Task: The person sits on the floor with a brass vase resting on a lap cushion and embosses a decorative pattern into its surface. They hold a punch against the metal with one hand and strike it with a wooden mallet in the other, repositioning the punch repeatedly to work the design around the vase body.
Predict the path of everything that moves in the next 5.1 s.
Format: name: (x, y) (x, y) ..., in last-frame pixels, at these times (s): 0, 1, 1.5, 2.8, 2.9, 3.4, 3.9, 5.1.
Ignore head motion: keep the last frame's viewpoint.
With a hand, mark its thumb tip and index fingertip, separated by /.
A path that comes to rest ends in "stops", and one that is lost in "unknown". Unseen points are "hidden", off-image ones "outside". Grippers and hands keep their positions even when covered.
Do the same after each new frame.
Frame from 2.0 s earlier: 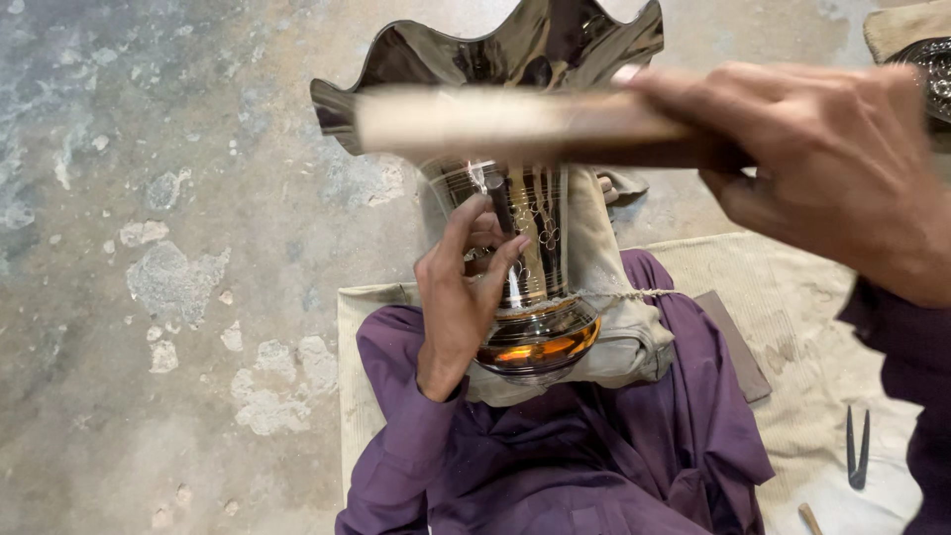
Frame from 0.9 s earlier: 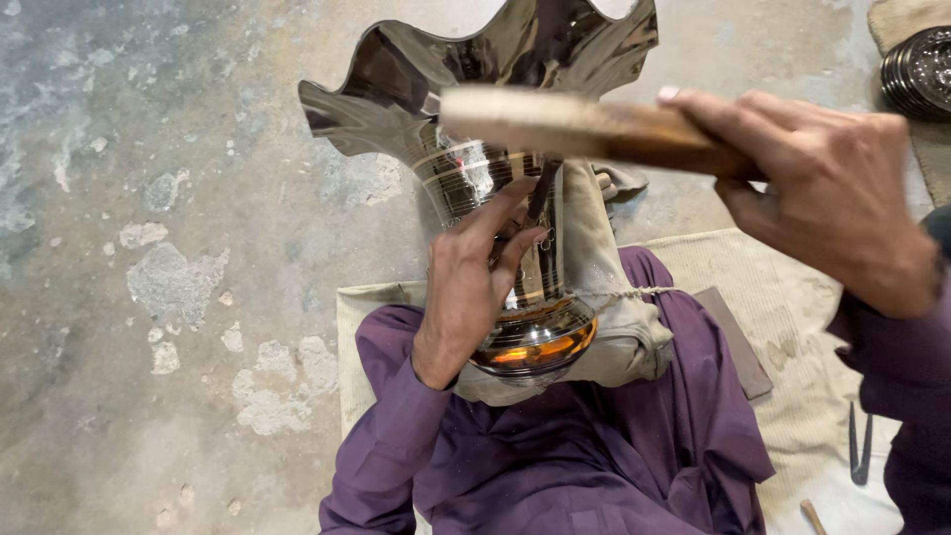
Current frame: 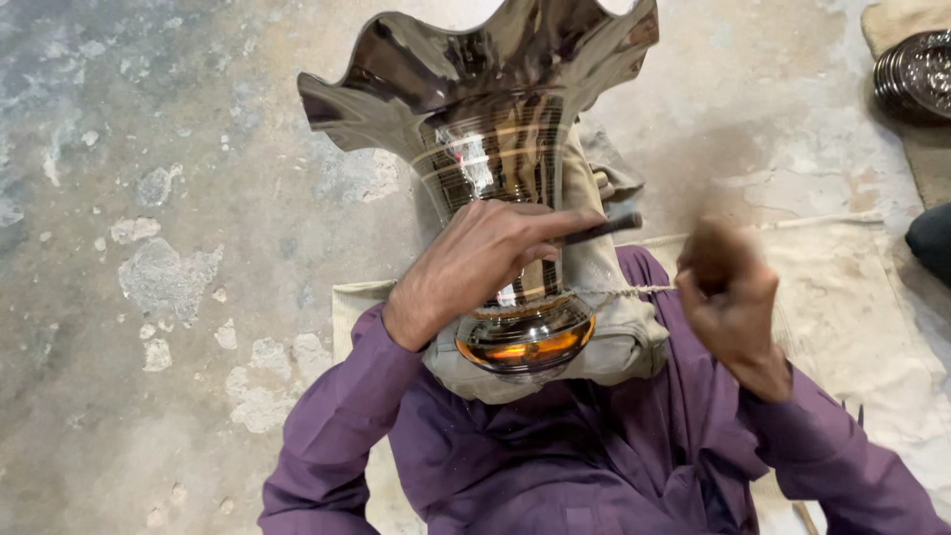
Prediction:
wooden mallet stick: (710, 215) (656, 155) (648, 155) (661, 71) (630, 142) (631, 120) (705, 151) (811, 317)
dark metal punch: (594, 230) (515, 218) (501, 233) (526, 196) (527, 202) (537, 201) (570, 207) (560, 194)
left hand: (546, 260)/(593, 222) (526, 244)/(505, 200) (518, 247)/(486, 210) (534, 232)/(515, 181) (536, 230)/(517, 183) (541, 238)/(530, 187) (554, 246)/(567, 187) (543, 234)/(562, 173)
right hand: (694, 261)/(716, 232) (698, 167)/(678, 104) (677, 162)/(617, 98) (697, 130)/(679, 64) (696, 156)/(669, 98) (681, 164)/(680, 122) (695, 204)/(708, 153) (664, 307)/(697, 294)

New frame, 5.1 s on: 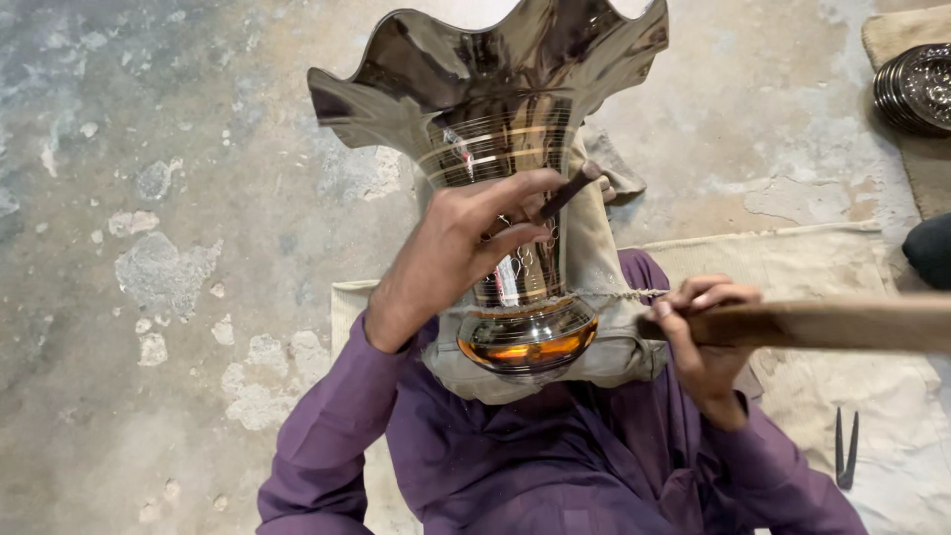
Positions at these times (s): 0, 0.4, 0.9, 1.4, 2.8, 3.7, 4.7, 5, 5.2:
wooden mallet stick: (810, 324) (738, 172) (723, 213) (707, 146) (628, 105) (663, 199) (727, 117) (711, 91) (725, 77)
dark metal punch: (565, 196) (585, 218) (591, 227) (547, 200) (534, 194) (578, 220) (517, 140) (551, 137) (558, 137)
left hand: (546, 236)/(567, 175) (554, 253)/(587, 196) (534, 236)/(592, 206) (532, 233)/(539, 181) (535, 236)/(527, 180) (548, 252)/(573, 206) (532, 180)/(513, 122) (542, 184)/(543, 120) (547, 184)/(551, 116)
right hand: (663, 312)/(697, 299) (676, 283)/(696, 267) (721, 259)/(741, 226) (722, 212)/(751, 133) (679, 174)/(682, 69) (700, 238)/(720, 209) (735, 199)/(771, 126) (746, 158)/(757, 69) (755, 133)/(770, 45)

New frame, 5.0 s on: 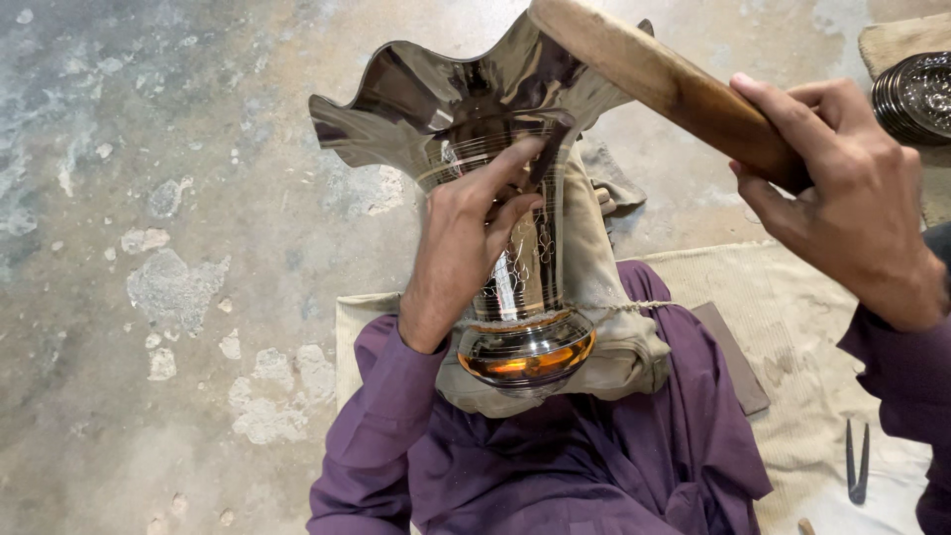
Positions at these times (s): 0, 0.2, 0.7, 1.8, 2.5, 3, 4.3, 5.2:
wooden mallet stick: (701, 107) (714, 94) (680, 96) (637, 67) (671, 80) (685, 78) (653, 91) (640, 107)
dark metal punch: (547, 155) (553, 154) (526, 154) (499, 174) (523, 155) (495, 175) (490, 194) (484, 205)
left hand: (539, 200)/(538, 138) (544, 199)/(546, 135) (529, 193)/(517, 138) (526, 196)/(491, 155) (536, 193)/(512, 142) (515, 208)/(480, 162) (513, 210)/(480, 169) (510, 211)/(467, 188)
right hand: (739, 171)/(745, 86) (746, 148)/(755, 64) (729, 124)/(694, 45) (697, 93)/(646, 10) (730, 110)/(698, 39) (745, 102)/(693, 22) (677, 111)/(612, 46) (645, 109)/(556, 75)

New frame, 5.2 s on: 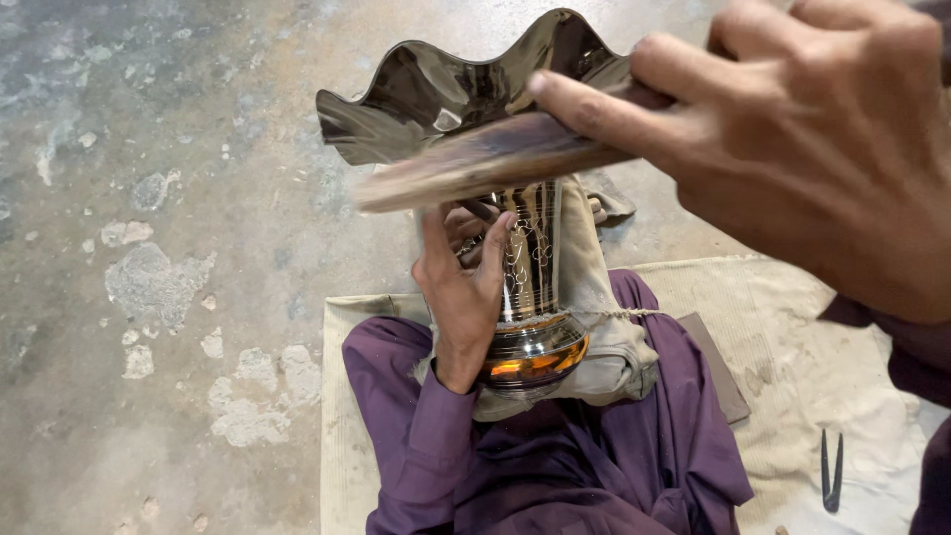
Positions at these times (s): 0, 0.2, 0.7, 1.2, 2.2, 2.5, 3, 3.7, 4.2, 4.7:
wooden mallet stick: (639, 119) (640, 119) (643, 123) (674, 126) (760, 39) (603, 146) (611, 142) (575, 152) (625, 163) (651, 204)
dark metal punch: (480, 210) (483, 205) (497, 200) (495, 210) (460, 249) (466, 247) (458, 251) (472, 250) (520, 234) (484, 245)
left hand: (505, 217)/(464, 192) (508, 217)/(465, 185) (507, 223)/(480, 173) (509, 227)/(480, 188) (488, 268)/(453, 227) (493, 266)/(459, 227) (490, 266)/(453, 238) (498, 263)/(459, 231) (521, 263)/(517, 210) (499, 265)/(476, 220)
right hand: (644, 121)/(560, 84) (645, 125)/(581, 81) (683, 129)/(614, 74) (710, 138)/(662, 80) (692, 110)/(729, 54) (653, 179)/(610, 100) (569, 161)/(509, 126) (598, 167)/(530, 115) (667, 203)/(642, 142) (684, 226)/(666, 171)

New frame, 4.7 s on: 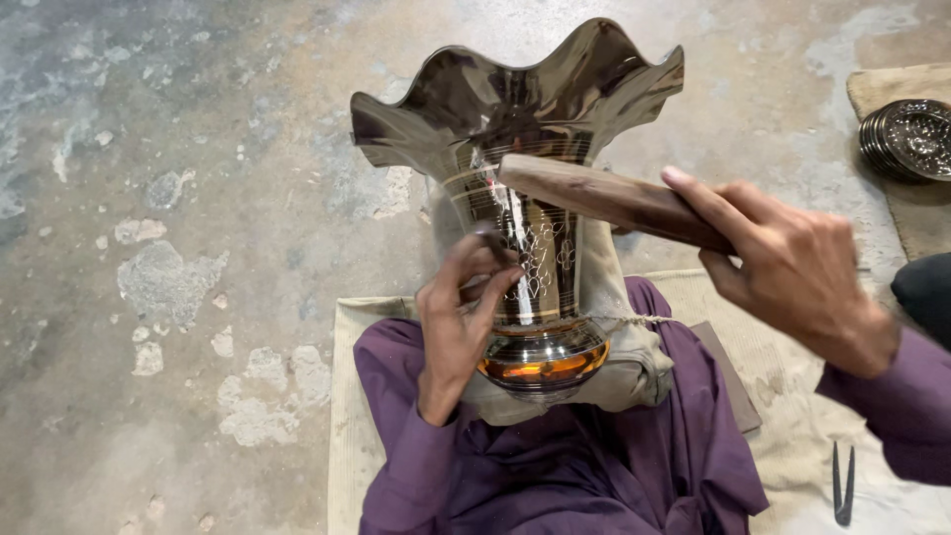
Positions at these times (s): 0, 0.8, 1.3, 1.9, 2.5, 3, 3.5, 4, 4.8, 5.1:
wooden mallet stick: (666, 213) (647, 152) (793, 294) (722, 434) (714, 91) (715, 72) (786, 208) (696, 210) (690, 236) (680, 210)
dark metal punch: (499, 250) (488, 248) (382, 312) (380, 310) (291, 122) (326, 126) (364, 232) (486, 265) (523, 254) (524, 258)
left hand: (514, 270)/(493, 225) (517, 266)/(484, 234) (417, 321)/(384, 302) (411, 327)/(378, 298) (291, 119)/(331, 117) (340, 101)/(350, 106) (356, 232)/(386, 236) (508, 287)/(483, 227) (517, 284)/(520, 234) (519, 288)/(524, 245)
right hand: (698, 236)/(682, 181) (610, 170)/(538, 124) (767, 345)/(755, 312) (692, 426)/(705, 400) (673, 156)/(682, 71) (657, 103)/(686, 44) (673, 239)/(705, 229) (653, 292)/(665, 279) (726, 275)/(703, 216) (721, 252)/(690, 186)

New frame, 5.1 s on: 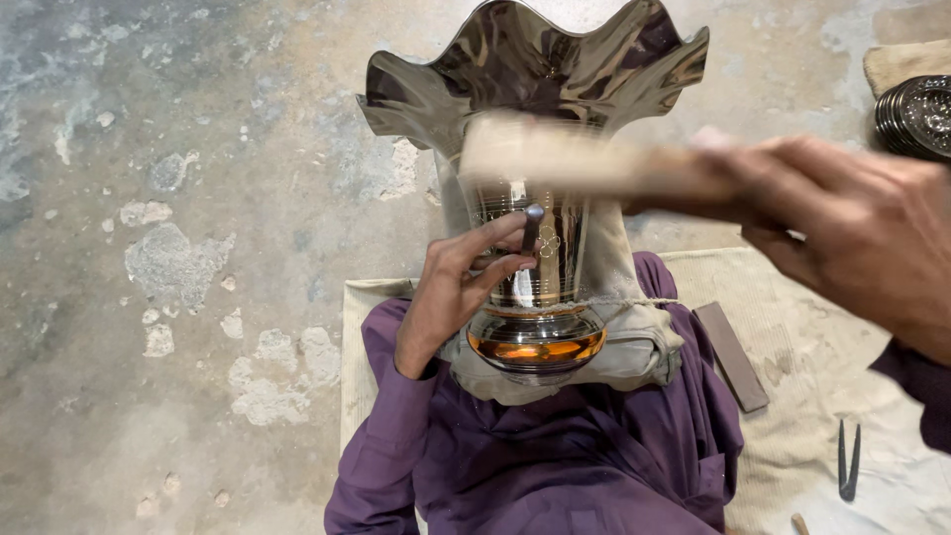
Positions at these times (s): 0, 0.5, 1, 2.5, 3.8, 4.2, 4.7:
wooden mallet stick: (691, 181) (687, 172) (635, 116) (675, 127) (616, 141) (635, 159) (649, 179)
dark metal punch: (530, 233) (528, 234) (503, 233) (494, 227) (511, 235) (510, 230) (526, 233)
left hand: (525, 265)/(530, 220) (528, 265)/(523, 215) (519, 263)/(500, 216) (516, 250)/(480, 208) (526, 259)/(502, 215) (527, 261)/(504, 219) (532, 264)/(521, 217)
right hand: (733, 224)/(703, 155) (705, 195)/(664, 133) (702, 169)/(650, 64) (696, 153)/(634, 96) (682, 177)/(622, 94) (681, 181)/(620, 117) (683, 195)/(638, 129)

